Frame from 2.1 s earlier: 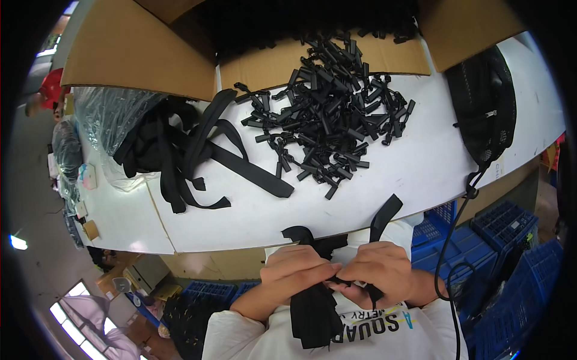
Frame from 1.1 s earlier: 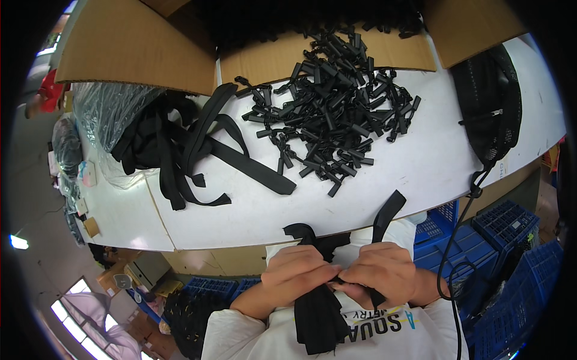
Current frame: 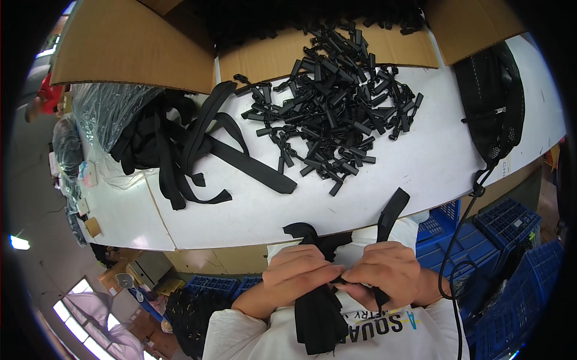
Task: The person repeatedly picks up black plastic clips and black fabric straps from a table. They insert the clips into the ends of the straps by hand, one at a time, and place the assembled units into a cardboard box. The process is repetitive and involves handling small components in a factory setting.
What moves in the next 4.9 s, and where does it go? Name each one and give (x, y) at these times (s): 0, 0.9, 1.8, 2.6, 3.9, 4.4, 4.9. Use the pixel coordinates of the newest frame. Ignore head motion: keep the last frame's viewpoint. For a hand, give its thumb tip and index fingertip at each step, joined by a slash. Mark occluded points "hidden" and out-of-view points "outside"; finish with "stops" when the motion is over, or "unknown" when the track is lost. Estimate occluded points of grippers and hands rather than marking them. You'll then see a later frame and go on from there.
thick bunch of black fabric straps: (316, 295) (313, 290) (315, 277) (297, 248) (255, 277) (316, 300) (309, 293)
small bunch of black straps with clips: (380, 252) (378, 252) (383, 250) (399, 246) (421, 253) (364, 262) (366, 272)
left hand: (335, 284)/(339, 264) (338, 284)/(336, 266) (343, 274)/(344, 255) (299, 230)/(315, 217) (250, 271)/(263, 258) (340, 303)/(326, 298) (335, 293)/(332, 280)
right hand: (343, 280)/(349, 275) (341, 281)/(348, 271) (347, 270)/(352, 265) (386, 262)/(374, 245) (409, 294)/(399, 279) (337, 303)/(350, 296) (335, 287)/(342, 286)

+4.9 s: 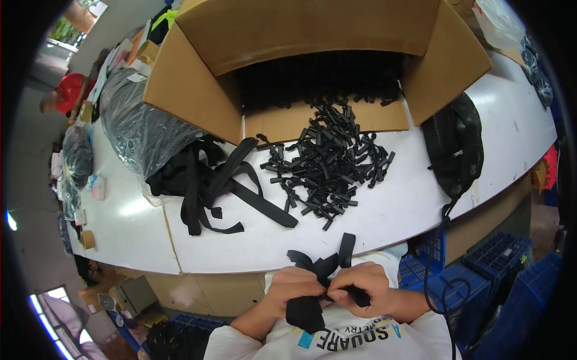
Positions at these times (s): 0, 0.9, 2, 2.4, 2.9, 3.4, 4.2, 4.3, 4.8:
thick bunch of black fabric straps: (307, 301) (297, 288) (301, 286) (314, 296) (327, 294) stops
small bunch of black straps with clips: (352, 279) (392, 210) (389, 229) (367, 254) (365, 259) (365, 260) (360, 265) stops
small black plastic clip: hidden hidden (354, 210) (341, 277) (343, 269) stops
left hand: (328, 302)/(326, 290) (317, 278)/(315, 273) (319, 280)/(323, 265) (330, 282)/(332, 269) (338, 281)/(338, 263) (335, 283)/(336, 264) (335, 281)/(335, 268) (335, 283)/(334, 269) (331, 288)/(335, 272)
right hand: (329, 292)/(334, 291) (361, 207)/(361, 189) (377, 226)/(379, 220) (360, 262)/(361, 260) (353, 256)/(350, 259) (348, 263)/(350, 261) (342, 270)/(347, 266) (343, 269)/(348, 266) (338, 280)/(348, 264)

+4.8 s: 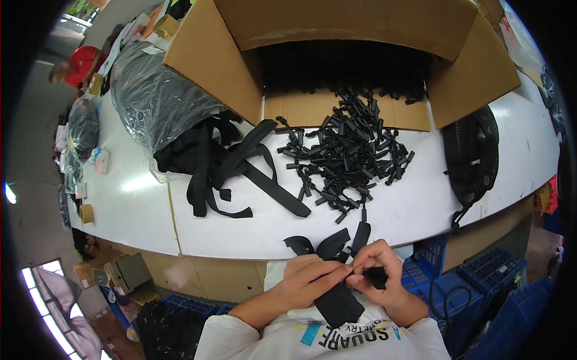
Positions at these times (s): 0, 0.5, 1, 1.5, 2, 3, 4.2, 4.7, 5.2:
thick bunch of black fabric straps: (334, 290) (310, 296) (312, 295) (315, 296) stops
small black plastic clip: (350, 268) (343, 286) (342, 286) (341, 286) stops
left hand: (339, 283)/(346, 267) (334, 296)/(341, 284) (333, 292)/(339, 278) (329, 289)/(337, 278) (333, 290)/(339, 273) stops
right hand: (347, 276)/(359, 260) (351, 275)/(342, 270) (346, 294)/(349, 277) (342, 294)/(346, 281) (338, 289)/(345, 280) stops

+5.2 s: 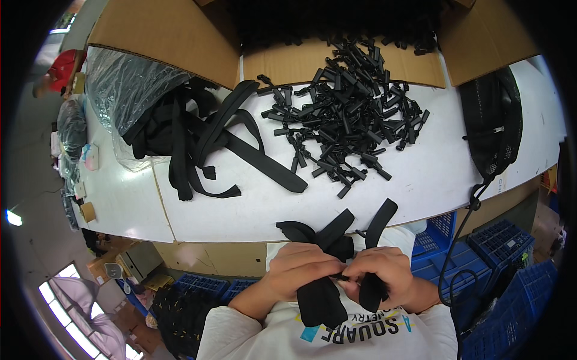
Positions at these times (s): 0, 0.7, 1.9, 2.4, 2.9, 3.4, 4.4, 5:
thick bunch of black fabric straps: (319, 286) (320, 280) (328, 273) (312, 248) (329, 256) (334, 262) (340, 263) (317, 278)
small bunch of black straps with clips: (372, 261) (373, 259) (379, 248) (398, 258) (384, 229) (377, 233) (387, 236) (374, 253)
left hand: (337, 283)/(339, 263) (339, 276)/(333, 262) (349, 285)/(349, 260) (328, 238)/(332, 231) (346, 260)/(354, 253) (346, 272)/(359, 268) (346, 272)/(358, 270) (330, 276)/(339, 275)
right hand: (340, 281)/(349, 272) (341, 272)/(349, 260) (352, 260)/(359, 254) (419, 256)/(404, 248) (348, 247)/(344, 234) (357, 248)/(357, 246) (359, 248)/(374, 242) (370, 287)/(367, 264)

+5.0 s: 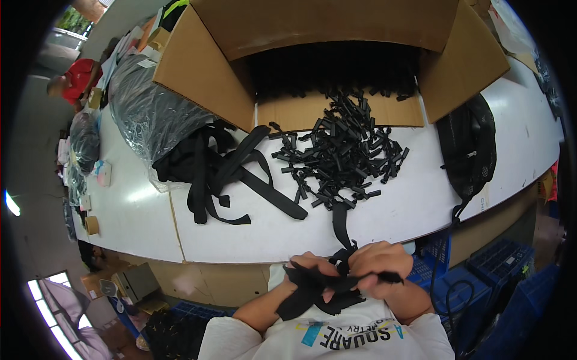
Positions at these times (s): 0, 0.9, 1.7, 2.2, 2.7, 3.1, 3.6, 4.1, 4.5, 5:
thick bunch of black fabric straps: (316, 290) (313, 312) (307, 307) (302, 298) (308, 292) (314, 292) (327, 303) (333, 306) stops
small bunch of black straps with clips: (361, 261) (357, 286) (367, 269) (399, 211) (392, 211) (391, 223) (371, 267) (369, 268) (364, 271) (366, 271)
small black plastic clip: hidden hidden hidden hidden (348, 193) (354, 217) (342, 281) stops
left hand: (327, 288)/(334, 287) (324, 316)/(324, 305) (326, 301)/(333, 285) (321, 283)/(313, 282) (321, 285)/(321, 279) (327, 287)/(332, 270) (331, 288)/(333, 276) stops
right hand: (358, 286)/(357, 272) (340, 329)/(341, 318) (338, 279)/(350, 281) (365, 209)/(361, 185) (357, 208)/(352, 195) (365, 222)/(365, 216) (349, 284)/(354, 277) (348, 277)/(350, 277) (342, 280)/(342, 278) (342, 281)/(346, 281)

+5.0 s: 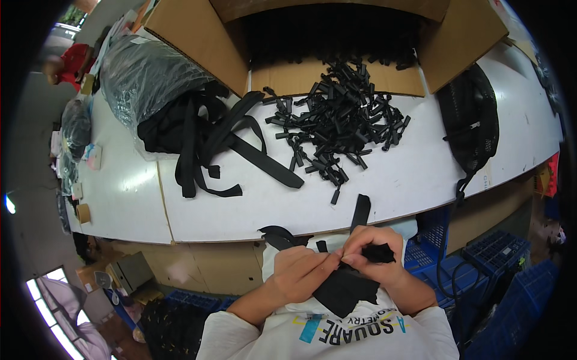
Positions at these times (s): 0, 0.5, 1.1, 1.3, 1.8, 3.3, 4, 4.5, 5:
thick bunch of black fabric straps: (337, 283) (331, 278) (303, 295) (302, 295) (320, 296) (324, 296) stops
small bunch of black straps with clips: (370, 245) (367, 240) (359, 245) (367, 249) (375, 258) (370, 260) (366, 260) stops
small black plastic clip: (342, 261) (339, 270) (336, 282) (333, 273) (342, 276) (341, 286) (339, 286) stops
left hand: (333, 268)/(334, 255) (332, 264)/(334, 250) (325, 286)/(332, 275) (323, 279)/(323, 269) (327, 281)/(336, 267) (330, 290)/(336, 277) stops
right hand: (344, 257)/(348, 256) (338, 256)/(350, 247) (336, 261)/(329, 256) (343, 267)/(339, 260) (351, 282)/(348, 266) (342, 288)/(348, 278) (340, 288)/(345, 277) (340, 288)/(346, 278) (338, 291)/(344, 282)

